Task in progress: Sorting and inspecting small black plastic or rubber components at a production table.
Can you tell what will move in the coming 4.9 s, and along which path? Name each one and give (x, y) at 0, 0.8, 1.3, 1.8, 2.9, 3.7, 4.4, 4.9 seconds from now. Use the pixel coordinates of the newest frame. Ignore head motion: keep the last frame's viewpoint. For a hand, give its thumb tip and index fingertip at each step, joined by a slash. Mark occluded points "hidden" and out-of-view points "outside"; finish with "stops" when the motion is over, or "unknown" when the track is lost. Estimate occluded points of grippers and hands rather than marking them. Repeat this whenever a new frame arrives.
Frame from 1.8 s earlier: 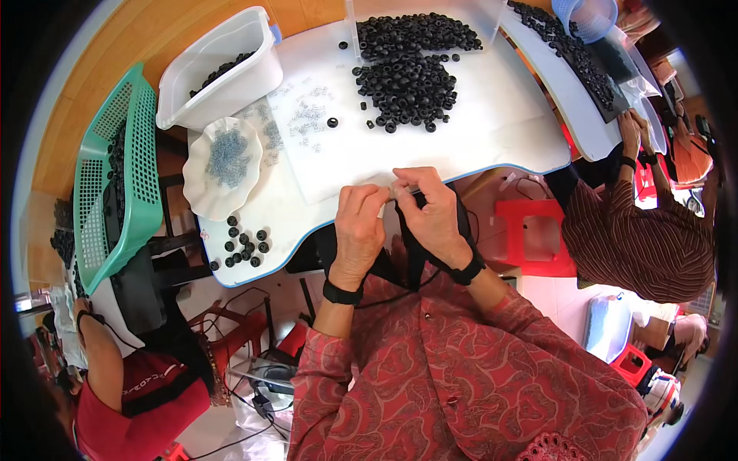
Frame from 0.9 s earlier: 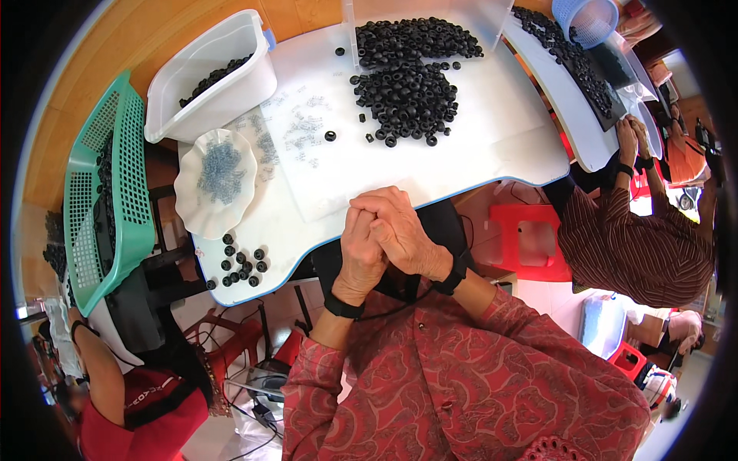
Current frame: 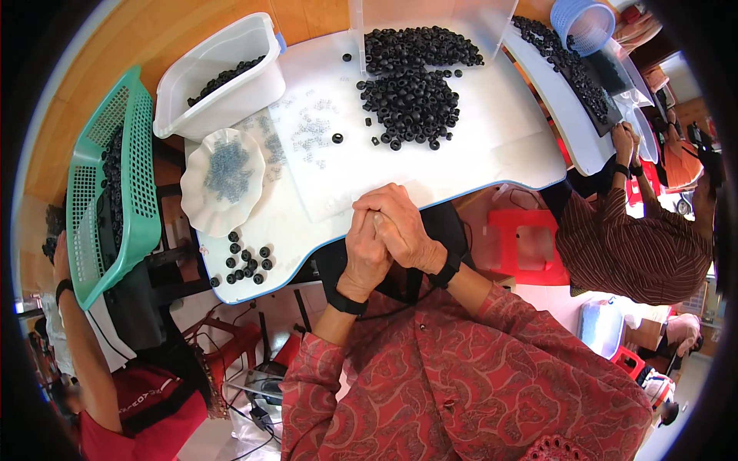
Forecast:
left hand: (397, 228)/(394, 212) (382, 225)/(396, 203) (385, 215)/(393, 201) (384, 218)/(393, 202) (388, 217)/(393, 202) (389, 217)/(394, 202) (380, 222)/(380, 204) (372, 223)/(371, 207)
right hand: (382, 219)/(363, 204) (414, 206)/(412, 202) (415, 205)/(413, 201) (416, 205)/(413, 201) (455, 141)/(456, 130) (443, 156)/(448, 148) (356, 156)/(349, 151) (334, 143)/(335, 140)

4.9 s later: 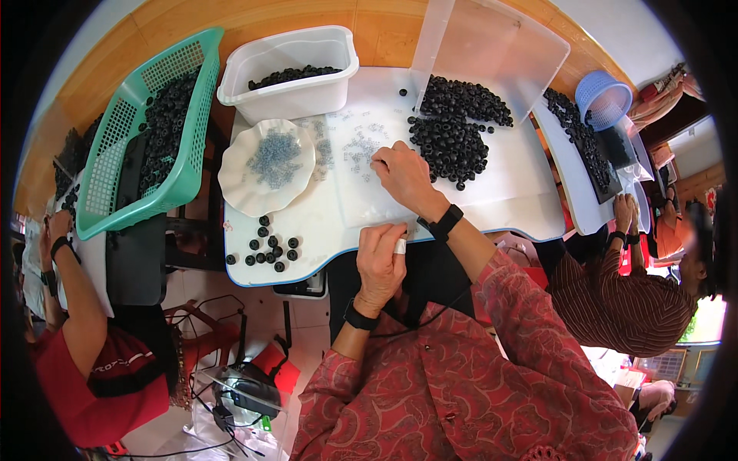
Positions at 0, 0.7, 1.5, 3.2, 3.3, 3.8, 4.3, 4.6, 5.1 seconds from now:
round black plastic cap: hidden (379, 225) (388, 237) (399, 241) (401, 243) (405, 245) stops
left hand: (397, 242)/(402, 226) (372, 230)/(372, 214) (382, 243)/(385, 228) (391, 246)/(397, 231) (393, 247)/(398, 232) (399, 250)/(404, 235) (401, 251)/(405, 241) (400, 251)/(407, 240) (398, 250)/(405, 235)
right hand: (377, 164)/(377, 162) (408, 230)/(406, 228) (400, 242)/(402, 239) (422, 244)/(418, 238) (422, 244)/(418, 238) (418, 245)/(420, 239) (417, 252)/(417, 244) (420, 248)/(416, 238) (426, 245)/(422, 236)

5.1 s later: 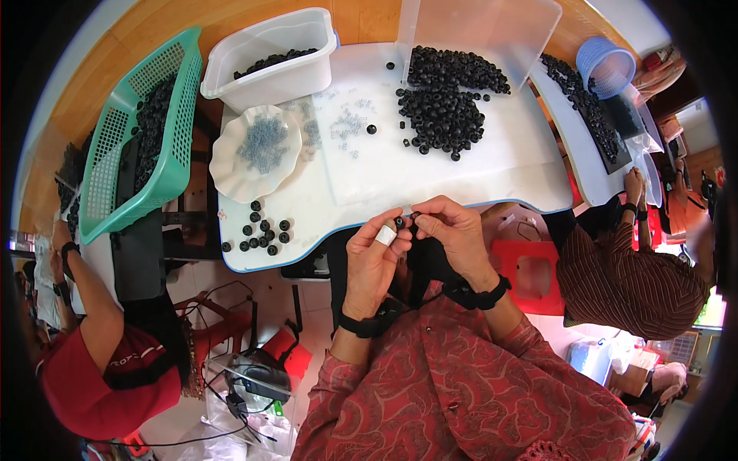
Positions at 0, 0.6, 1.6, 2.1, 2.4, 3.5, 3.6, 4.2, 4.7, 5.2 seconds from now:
left hand: (390, 226)/(397, 210) (394, 228)/(399, 211) (395, 230)/(398, 213) (393, 227)/(396, 212) (388, 224)/(392, 210) (361, 187)/(372, 176) (362, 188)/(372, 177) (370, 190)/(380, 177) (379, 194)/(384, 180) (393, 198)/(389, 183)
right hand: (420, 219)/(415, 210) (416, 222)/(412, 214) (414, 224)/(410, 216) (412, 223)/(411, 215) (409, 221)/(406, 212) (381, 186)/(385, 185) (379, 188)/(386, 184) (384, 189)/(389, 182) (395, 178)/(393, 174) (362, 181)/(349, 186)

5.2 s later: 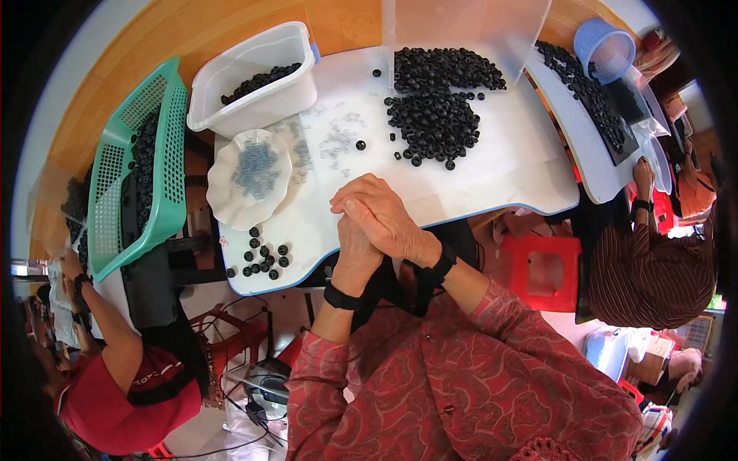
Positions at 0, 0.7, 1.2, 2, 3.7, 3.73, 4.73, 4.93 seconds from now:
left hand: (390, 214)/(384, 199) (390, 221)/(383, 206) (386, 219)/(381, 204) (380, 212)/(374, 204) (386, 223)/(371, 205) (385, 222)/(371, 204) (374, 208)/(377, 195) (376, 210)/(377, 194)
right hand: (352, 205)/(342, 209) (355, 206)/(352, 219) (354, 203)/(348, 214) (345, 195)/(343, 206) (341, 207)/(349, 215) (341, 206)/(348, 215) (395, 169)/(384, 170) (411, 182)/(406, 183)

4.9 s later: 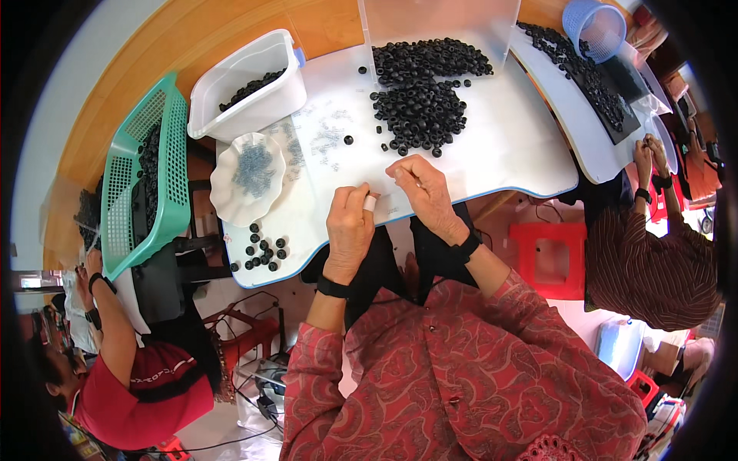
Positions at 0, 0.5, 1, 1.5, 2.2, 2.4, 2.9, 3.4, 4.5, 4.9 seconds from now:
left hand: (368, 201)/(367, 185) (362, 200)/(366, 186) (359, 200)/(365, 189) (352, 199)/(362, 188) (353, 203)/(364, 188) (364, 206)/(363, 194) (370, 213)/(362, 201) (360, 200)/(364, 186) (349, 195)/(357, 183) (347, 200)/(356, 189)
right hand: (398, 172)/(394, 173) (391, 184)/(393, 182) (392, 185)/(392, 181) (393, 186)/(393, 181) (387, 189)/(388, 182) (348, 197)/(345, 190) (331, 209)/(329, 206) (381, 194)/(374, 188) (373, 197)/(370, 188) (372, 201)/(369, 193)

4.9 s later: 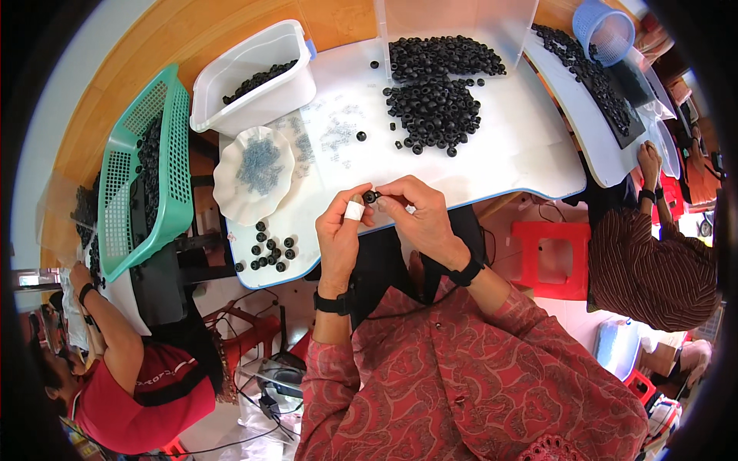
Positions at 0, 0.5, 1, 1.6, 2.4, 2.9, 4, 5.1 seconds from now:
round black plastic cap: (369, 197) (370, 207) (372, 214) (371, 216) (373, 217) (378, 225) (387, 244) (395, 257)
left hand: (360, 199)/(369, 188) (369, 216)/(365, 193) (373, 224)/(371, 201) (367, 226)/(368, 205) (371, 225)/(371, 205) (374, 233)/(378, 211) (389, 253)/(387, 232) (397, 264)/(397, 245)
right hand: (386, 200)/(382, 192) (387, 214)/(383, 203) (387, 221)/(385, 215) (387, 223)/(384, 217) (388, 218)/(384, 224) (389, 223)/(392, 227) (396, 242)/(404, 240) (404, 251)/(413, 257)

